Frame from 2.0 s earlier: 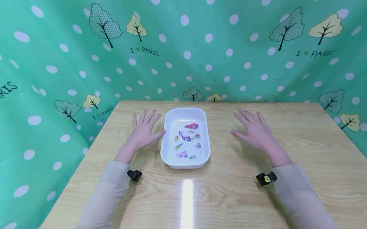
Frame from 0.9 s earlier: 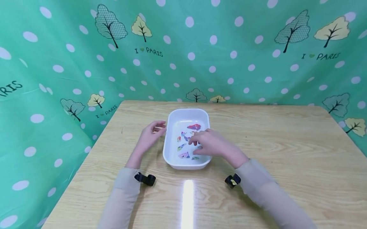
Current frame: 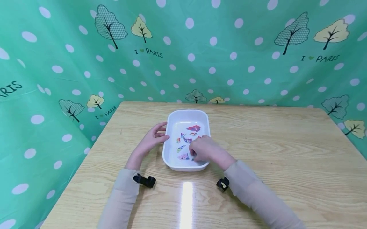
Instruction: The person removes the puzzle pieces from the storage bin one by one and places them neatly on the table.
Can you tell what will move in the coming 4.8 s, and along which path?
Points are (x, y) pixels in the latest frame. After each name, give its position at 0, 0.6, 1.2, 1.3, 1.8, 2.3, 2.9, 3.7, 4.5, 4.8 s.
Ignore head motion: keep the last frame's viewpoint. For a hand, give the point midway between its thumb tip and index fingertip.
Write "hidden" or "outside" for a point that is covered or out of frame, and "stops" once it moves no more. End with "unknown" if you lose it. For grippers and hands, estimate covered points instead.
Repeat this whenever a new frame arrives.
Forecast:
small teal puzzle piece: (194, 159) (194, 159) (194, 142) (197, 138) (213, 123) (224, 123) (226, 128) (227, 129) hidden hidden
right hand: (192, 160) (193, 159) (194, 143) (196, 139) (213, 124) (224, 124) (227, 129) (229, 129) (220, 126) (209, 126)

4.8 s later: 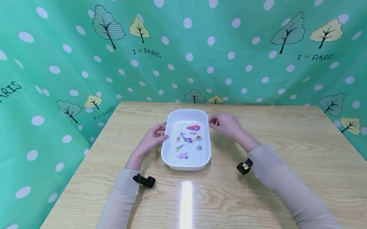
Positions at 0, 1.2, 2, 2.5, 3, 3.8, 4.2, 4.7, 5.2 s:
pink and purple puzzle piece: (182, 156) (182, 156) (181, 156) (182, 156) (182, 152) (184, 141) (193, 131) (214, 123) (228, 126)
right hand: (208, 125) (182, 157) (183, 160) (183, 159) (183, 154) (185, 143) (194, 132) (213, 124) (229, 127)

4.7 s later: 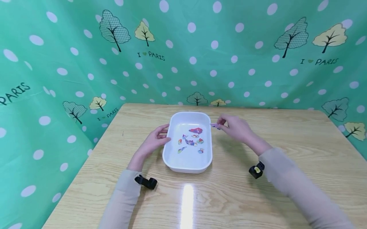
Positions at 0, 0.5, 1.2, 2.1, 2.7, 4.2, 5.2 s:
pink and purple puzzle piece: (216, 126) (230, 129) (237, 131) (237, 133) hidden (238, 133) (238, 133)
right hand: (216, 127) (232, 130) (239, 131) (239, 133) (230, 128) (179, 149) (179, 155)

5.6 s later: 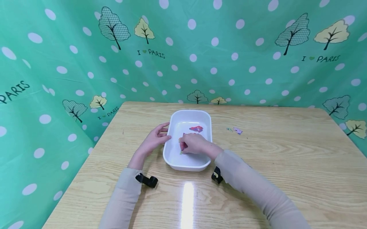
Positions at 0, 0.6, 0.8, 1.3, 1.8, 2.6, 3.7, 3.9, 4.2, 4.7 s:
slim green and blue puzzle piece: (182, 152) (183, 150) (185, 147) (193, 137) (204, 127) (227, 126) (246, 132) stops
right hand: (180, 153) (183, 152) (184, 149) (193, 138) (204, 128) (226, 126) (246, 129) stops

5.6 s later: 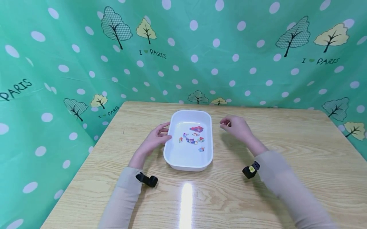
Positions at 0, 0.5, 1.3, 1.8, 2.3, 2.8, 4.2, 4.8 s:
small round multicolored puzzle piece: (201, 149) (201, 149) (201, 149) (200, 148) hidden hidden (212, 128) (231, 128)
right hand: (219, 125) (202, 129) (194, 148) (200, 149) (200, 150) (198, 150) (211, 128) (232, 128)

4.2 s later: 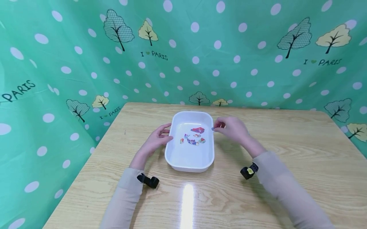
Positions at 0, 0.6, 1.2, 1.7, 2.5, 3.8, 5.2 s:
small round multicolored puzzle piece: (213, 129) (232, 129) (248, 130) (253, 133) stops
right hand: (212, 130) (233, 129) (249, 131) (256, 133) (256, 133) (218, 130) (190, 141)

